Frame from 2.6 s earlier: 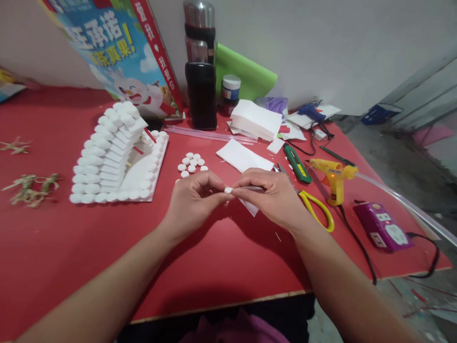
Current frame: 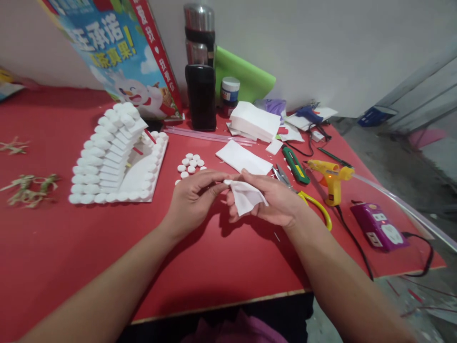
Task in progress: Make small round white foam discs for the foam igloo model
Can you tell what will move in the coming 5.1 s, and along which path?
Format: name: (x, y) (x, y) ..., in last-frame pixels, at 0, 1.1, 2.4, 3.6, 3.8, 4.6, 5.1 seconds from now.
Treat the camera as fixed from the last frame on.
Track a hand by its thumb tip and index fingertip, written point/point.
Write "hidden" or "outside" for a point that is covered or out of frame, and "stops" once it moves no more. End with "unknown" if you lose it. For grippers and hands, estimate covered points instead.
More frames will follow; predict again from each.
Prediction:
small white folded tissue piece: (242, 193) (228, 188) (229, 185) (237, 189) (237, 189) (227, 184) (223, 188)
left hand: (225, 184)/(234, 182) (231, 191)/(228, 190) (233, 187)/(233, 187) (228, 184)/(226, 182) (230, 184)/(227, 185) (231, 186)/(223, 187) (231, 193)/(222, 190)
right hand: (237, 168)/(225, 186) (232, 191)/(229, 200) (231, 186)/(229, 194) (232, 177)/(229, 191) (233, 182)/(231, 195) (230, 186)/(227, 194) (228, 191)/(225, 199)

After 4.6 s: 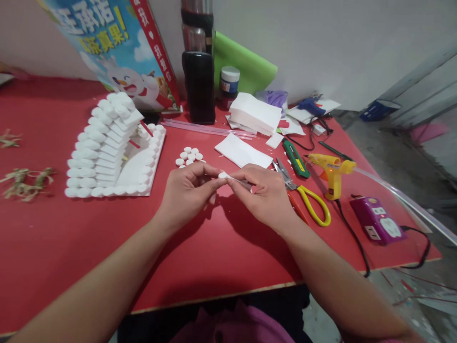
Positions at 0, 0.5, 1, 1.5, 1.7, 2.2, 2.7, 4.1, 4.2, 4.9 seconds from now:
small white folded tissue piece: (226, 177) (221, 181) (228, 178) (228, 177) (229, 175) (223, 178) (233, 185) (223, 187) (223, 188) (225, 177)
left hand: (230, 179)/(222, 180) (230, 186)/(220, 183) (229, 182)/(230, 183) (231, 181)/(232, 177) (233, 179)/(231, 177) (233, 184)/(222, 179) (232, 185)/(226, 179) (235, 198)/(215, 186) (234, 198)/(215, 186) (232, 181)/(229, 178)
right hand: (229, 179)/(226, 187) (227, 184)/(224, 192) (231, 179)/(230, 187) (231, 177)/(228, 183) (231, 176)/(230, 182) (230, 182)/(224, 187) (232, 170)/(219, 179) (227, 188)/(228, 194) (226, 188)/(228, 195) (227, 179)/(232, 182)

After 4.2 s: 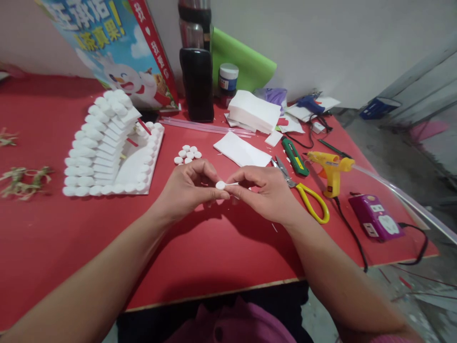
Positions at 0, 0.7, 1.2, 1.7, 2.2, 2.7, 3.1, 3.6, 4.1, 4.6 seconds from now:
small white folded tissue piece: (221, 186) (224, 175) (231, 178) (226, 174) (227, 174) (223, 173) (222, 179) (227, 179) (226, 181) (223, 180)
left hand: (233, 196)/(213, 184) (231, 179)/(228, 176) (226, 178)/(231, 173) (228, 178)/(229, 174) (229, 178)/(227, 174) (228, 176)/(224, 175) (233, 186)/(218, 182) (231, 183)/(222, 177) (231, 185)/(225, 181) (234, 188)/(224, 183)
right hand: (225, 186)/(227, 193) (226, 177)/(230, 180) (232, 167)/(229, 176) (224, 178)/(229, 180) (227, 177)/(235, 182) (224, 177)/(230, 180) (229, 182)/(228, 186) (235, 157)/(234, 175) (227, 172)/(233, 182) (225, 181)/(234, 186)

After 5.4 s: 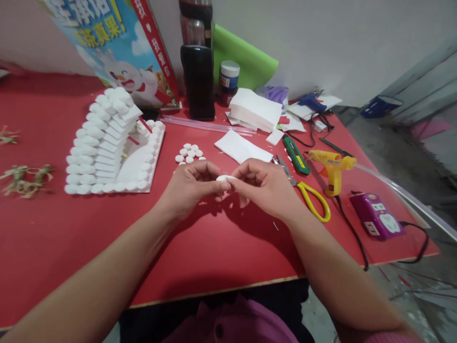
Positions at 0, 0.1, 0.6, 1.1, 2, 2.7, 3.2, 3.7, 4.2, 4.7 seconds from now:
yellow hot glue gun: (334, 166) (334, 166) (334, 166) (334, 166) (334, 166) (334, 166) (334, 166) (334, 166) (334, 166) (345, 159)
left hand: (236, 187)/(224, 180) (231, 182)/(222, 180) (229, 181)/(222, 180) (230, 181)/(220, 177) (237, 188)/(216, 179) (236, 178)/(233, 177) (233, 178)/(231, 180) (231, 178)/(226, 181) (229, 177)/(224, 180) (228, 175)/(222, 178)
right hand: (227, 179)/(235, 184) (230, 173)/(236, 178) (232, 188)/(224, 180) (231, 178)/(234, 159) (227, 179)/(227, 186) (226, 175)/(228, 181) (226, 170)/(234, 180) (246, 164)/(254, 180) (327, 202)/(339, 192) (325, 164)/(323, 169)

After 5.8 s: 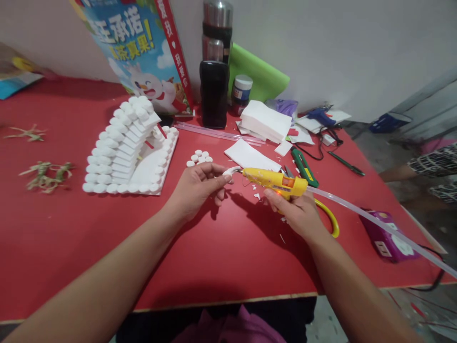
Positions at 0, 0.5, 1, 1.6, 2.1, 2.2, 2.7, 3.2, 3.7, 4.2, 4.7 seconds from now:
yellow hot glue gun: (280, 183) (278, 185) (277, 186) (283, 183) (282, 185) (282, 184) (280, 184) (281, 183) (281, 183) (284, 182) (355, 176)
right hand: (265, 191)/(271, 204) (263, 193)/(272, 207) (261, 193)/(270, 207) (266, 191)/(273, 204) (265, 191)/(267, 199) (266, 190)/(267, 198) (264, 192)/(268, 202) (266, 191)/(270, 201) (266, 190)/(266, 197) (268, 190)/(270, 198) (340, 174)/(338, 181)

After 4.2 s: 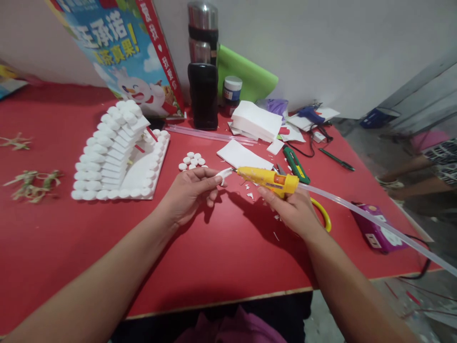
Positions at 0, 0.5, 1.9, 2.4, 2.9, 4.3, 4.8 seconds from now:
small white folded tissue piece: (224, 174) (225, 177) (233, 180) (230, 180) (227, 182) (227, 186) (226, 188)
yellow hot glue gun: (273, 182) (345, 172) (338, 179) stops
left hand: (228, 180)/(221, 180) (229, 181)/(222, 181) (233, 186)/(233, 187) (233, 184)/(230, 183) (234, 182)/(231, 186) (234, 189)/(225, 193) (238, 190)/(225, 196)
right hand: (259, 190)/(263, 198) (329, 171)/(328, 178) (234, 185)/(228, 180) (234, 184)/(230, 173) (233, 185)/(226, 174) (239, 197)/(219, 182) (237, 197)/(221, 182)

